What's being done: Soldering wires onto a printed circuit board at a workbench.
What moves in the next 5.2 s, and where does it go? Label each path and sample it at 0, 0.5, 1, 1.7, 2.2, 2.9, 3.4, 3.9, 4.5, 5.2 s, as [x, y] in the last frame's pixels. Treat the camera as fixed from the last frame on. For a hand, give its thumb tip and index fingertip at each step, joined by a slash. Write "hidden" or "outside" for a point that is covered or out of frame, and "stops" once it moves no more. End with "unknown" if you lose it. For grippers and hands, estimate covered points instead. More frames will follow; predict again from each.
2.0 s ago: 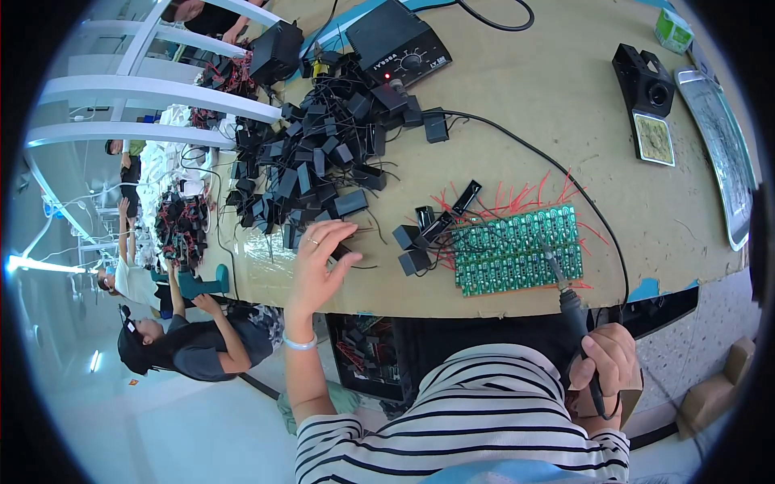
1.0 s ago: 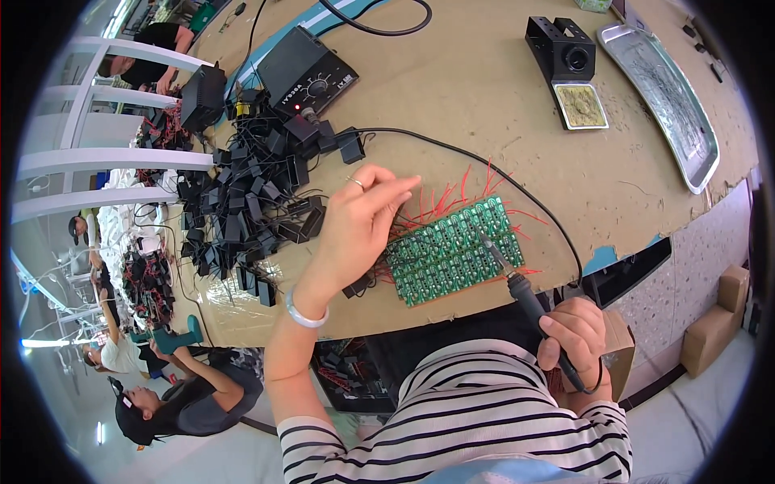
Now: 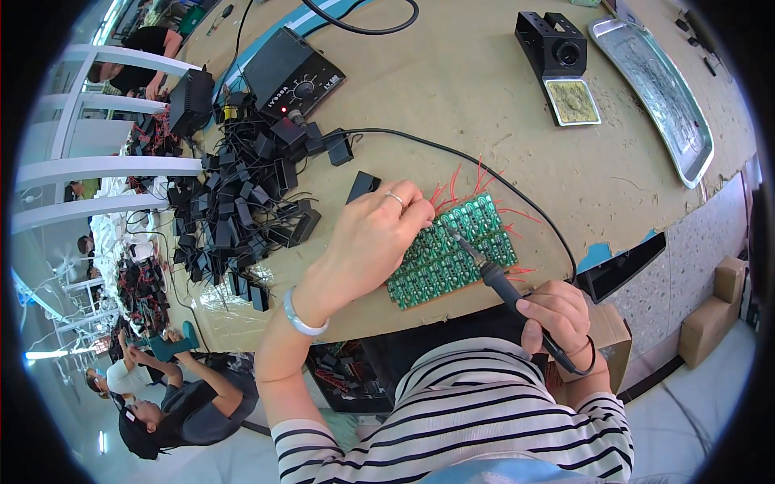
soldering iron: [501, 286] [488, 287] [529, 281] [520, 292] [514, 300] [510, 306] [503, 307] [505, 310] [519, 304] [525, 302]
black plastic housing with wires: hidden hidden hidden hidden [353, 234] [370, 224] [369, 222] [369, 223] [369, 223] [374, 227]
black plastic housing with wires: [363, 188] [363, 188] [363, 188] [363, 188] [363, 188] [363, 188] [363, 188] [363, 188] [363, 188] [348, 185]
left hand: [414, 226]/[420, 220] [423, 224]/[423, 218] [432, 229]/[430, 220] [344, 248]/[363, 237] [345, 244]/[355, 234] [407, 271]/[435, 252] [419, 259]/[436, 248] [425, 258]/[434, 249] [427, 257]/[432, 251] [394, 213]/[393, 194]
right hand: [526, 313]/[522, 302] [499, 329]/[506, 306] [551, 320]/[551, 305] [530, 330]/[540, 313] [523, 349]/[535, 320] [514, 352]/[529, 325] [518, 338]/[521, 322] [520, 347]/[523, 327] [528, 352]/[539, 324] [535, 348]/[545, 322]

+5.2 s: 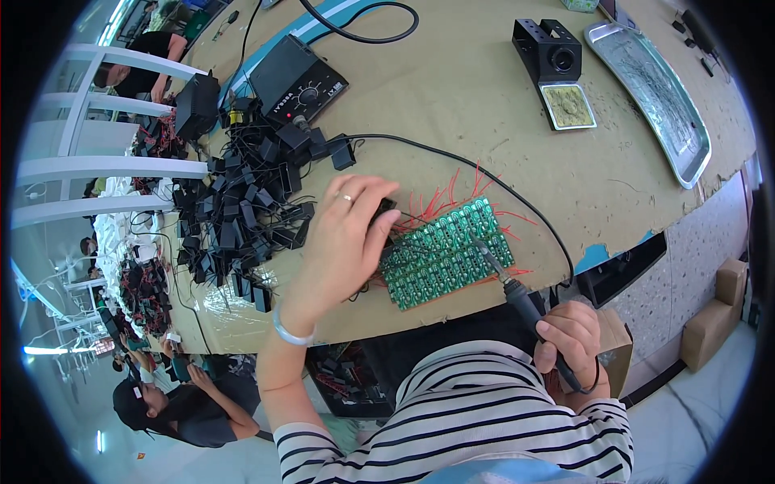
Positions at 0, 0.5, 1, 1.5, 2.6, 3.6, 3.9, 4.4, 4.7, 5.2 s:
soldering iron: [522, 301] [525, 298] [507, 285] [499, 283] [522, 298] [508, 301] [507, 302] [511, 308] [532, 298] [537, 301]
black plastic housing with wires: [347, 190] [334, 185] hidden hidden hidden [375, 203] stops
left hand: [393, 215]/[392, 197] [323, 152]/[334, 146] [434, 226]/[430, 220] [435, 225]/[433, 220] [419, 255]/[424, 234] [432, 241]/[442, 237] [436, 242]/[443, 236] [438, 245]/[443, 237] [437, 246]/[442, 238] [439, 247]/[446, 229]
right hand: [532, 347]/[541, 321] [530, 350]/[543, 320] [531, 316]/[526, 303] [524, 311]/[517, 301] [540, 334]/[541, 317] [525, 330]/[526, 318] [521, 333]/[524, 319] [525, 348]/[527, 326] [546, 338]/[549, 319] [551, 338]/[554, 322]

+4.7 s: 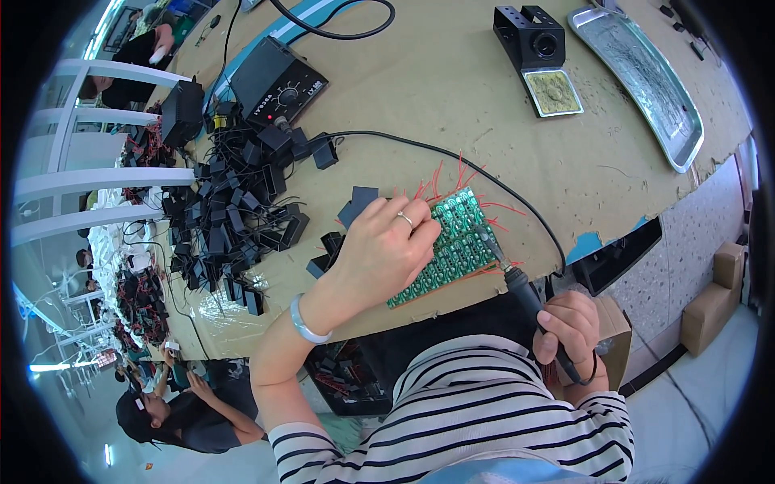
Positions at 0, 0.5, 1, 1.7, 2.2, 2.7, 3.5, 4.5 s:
soldering iron: [523, 290] [529, 293] [523, 292] [519, 290] [516, 279] [503, 277] [517, 285] [495, 276]
black plastic housing with wires: hidden hidden [294, 227] [334, 194] [369, 167] [377, 165] [391, 162] [391, 159]
left hand: [425, 240]/[429, 232] [426, 241]/[432, 223] [284, 211]/[279, 204] [205, 207]/[224, 191] [415, 209]/[435, 197] [409, 188]/[423, 174] [425, 207]/[427, 200] [428, 206]/[425, 203]
right hand: [539, 330]/[542, 311] [545, 330]/[547, 314] [541, 331]/[543, 313] [544, 327]/[541, 312] [534, 314]/[536, 298] [526, 310]/[524, 297] [540, 312]/[535, 302] [516, 308]/[512, 293]

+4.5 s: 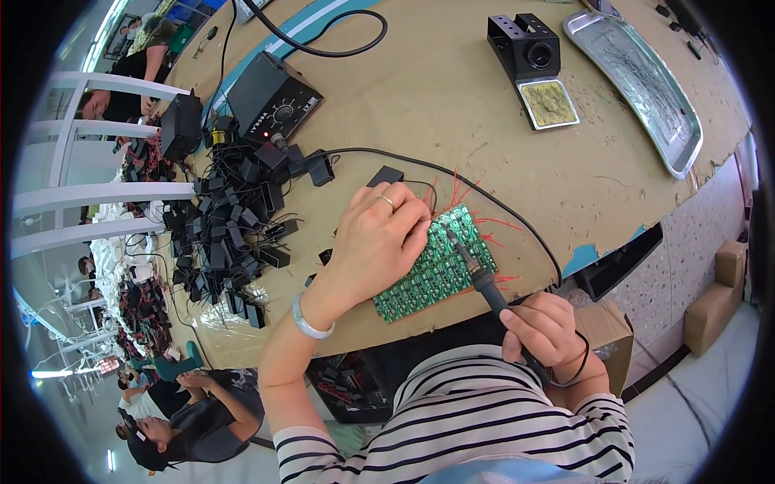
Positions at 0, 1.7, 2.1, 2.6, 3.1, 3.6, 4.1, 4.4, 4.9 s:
soldering iron: [490, 292] [540, 293] [526, 302] [505, 307] [502, 307] [522, 304] [529, 300] [530, 300] [548, 294]
left hand: [423, 224]/[420, 221] [420, 184]/[420, 176] [428, 224]/[433, 217] [445, 236]/[444, 230] [445, 233]/[443, 228] [446, 233]/[444, 228] [444, 234]/[444, 228] [444, 233]/[447, 222] [301, 193]/[306, 175]
right hand: [511, 322]/[507, 308] [550, 334]/[556, 317] [539, 344]/[547, 323] [524, 338]/[524, 324] [523, 336]/[521, 323] [532, 345]/[541, 324] [552, 337]/[551, 322] [550, 332]/[551, 321] [566, 328]/[565, 312]

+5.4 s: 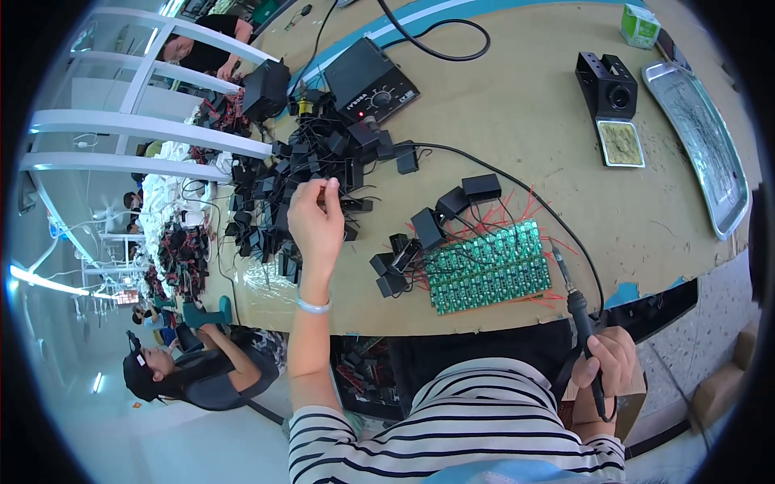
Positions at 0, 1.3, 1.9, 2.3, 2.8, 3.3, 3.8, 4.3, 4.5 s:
soldering iron: [581, 317] [554, 296] [550, 298] [557, 300] [571, 307] [575, 312] [564, 322] [558, 317] [556, 316]
left hand: [334, 182]/[331, 190] [507, 234]/[505, 228] [506, 232]/[506, 225] [500, 232]/[505, 225] [498, 230]/[507, 223] [494, 235]/[511, 192] [507, 253]/[516, 248] [505, 252]/[507, 245] [506, 251]/[508, 244]
right hand: [595, 353]/[594, 337] [569, 328]/[568, 317] [566, 328]/[563, 316] [573, 332]/[572, 321] [577, 342]/[583, 327] [574, 349]/[587, 332] [575, 355]/[579, 342] [566, 348]/[571, 336] [567, 347]/[569, 336]

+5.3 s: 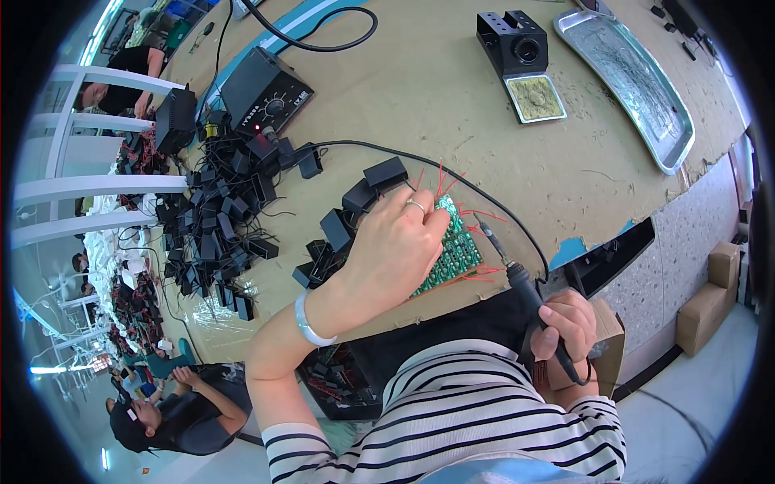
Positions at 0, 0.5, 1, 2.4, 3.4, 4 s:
soldering iron: [524, 288] [542, 285] [528, 285] [501, 266] [536, 275] [524, 293]
black plastic housing with wires: [263, 248] [267, 243] [272, 237] hidden [401, 198] hidden
left hand: [430, 235]/[430, 227] [298, 217]/[298, 202] [259, 190]/[269, 185] [432, 210]/[434, 202] [381, 161]/[354, 126] [430, 220]/[453, 210]
right hand: [542, 320]/[544, 307] [560, 319]/[560, 304] [548, 319]/[549, 307] [526, 293]/[523, 283] [553, 307]/[555, 295] [544, 321]/[546, 312]

